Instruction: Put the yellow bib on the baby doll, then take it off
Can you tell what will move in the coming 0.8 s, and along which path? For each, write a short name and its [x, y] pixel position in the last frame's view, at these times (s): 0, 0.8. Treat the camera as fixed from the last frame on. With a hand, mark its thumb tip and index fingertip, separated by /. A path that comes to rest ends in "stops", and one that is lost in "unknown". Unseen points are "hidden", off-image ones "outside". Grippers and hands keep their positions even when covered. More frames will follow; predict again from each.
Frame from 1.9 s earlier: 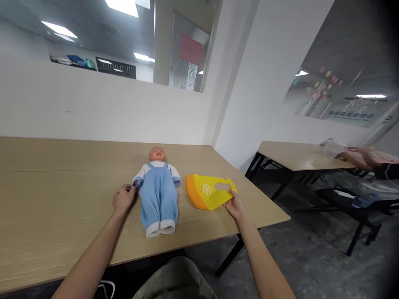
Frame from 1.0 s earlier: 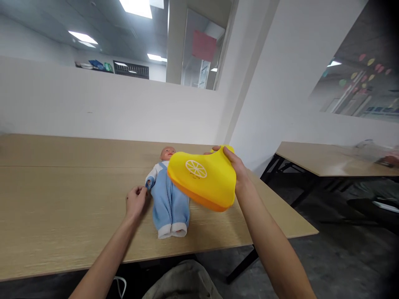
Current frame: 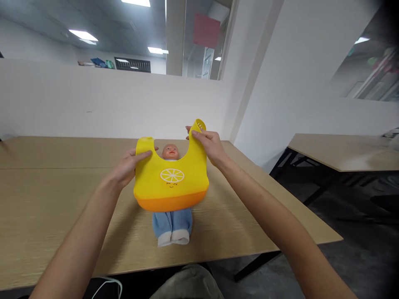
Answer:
yellow bib with orange pocket: [171, 181] [171, 171]
left hand: [154, 150]/[156, 148] [162, 155]/[161, 156]
right hand: [192, 130]/[189, 139] [186, 152]/[185, 154]

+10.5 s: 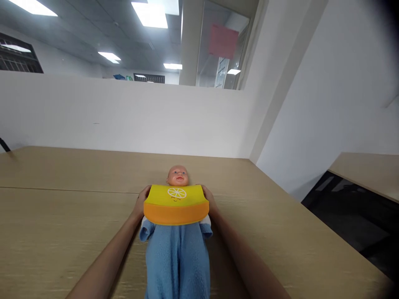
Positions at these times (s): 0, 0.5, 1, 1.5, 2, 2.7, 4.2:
left hand: [158, 196]/[158, 189] [157, 196]/[154, 188] [142, 208]/[147, 211] [145, 207]/[147, 214] [145, 214]/[148, 203] [146, 215]/[149, 205] [143, 228]/[142, 219]
right hand: [195, 196]/[194, 189] [197, 193]/[195, 189] [212, 207]/[209, 215] [204, 201]/[205, 211] [205, 206]/[207, 215] [205, 207]/[208, 217] [203, 227]/[206, 216]

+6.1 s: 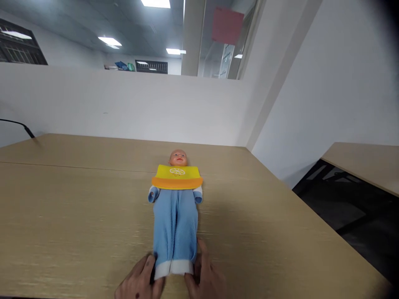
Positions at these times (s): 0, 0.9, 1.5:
left hand: [153, 270]/[153, 255] [148, 278]/[151, 276] [142, 187]/[142, 186]
right hand: [193, 271]/[197, 240] [198, 275]/[193, 252] [207, 185]/[205, 186]

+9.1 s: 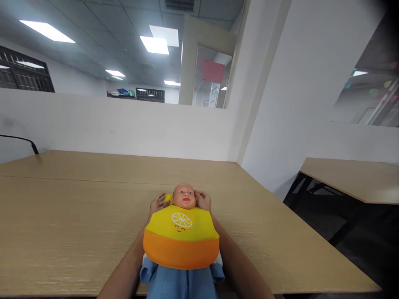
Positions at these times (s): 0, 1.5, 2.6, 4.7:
yellow bib with orange pocket: [181, 233] [198, 210] [234, 220] [234, 220]
left hand: [171, 200]/[168, 194] [164, 195]/[169, 197] [168, 200]/[170, 203] unknown
right hand: [195, 191]/[197, 197] [204, 159]/[207, 157] [252, 189]/[251, 189] [264, 214]/[263, 212]

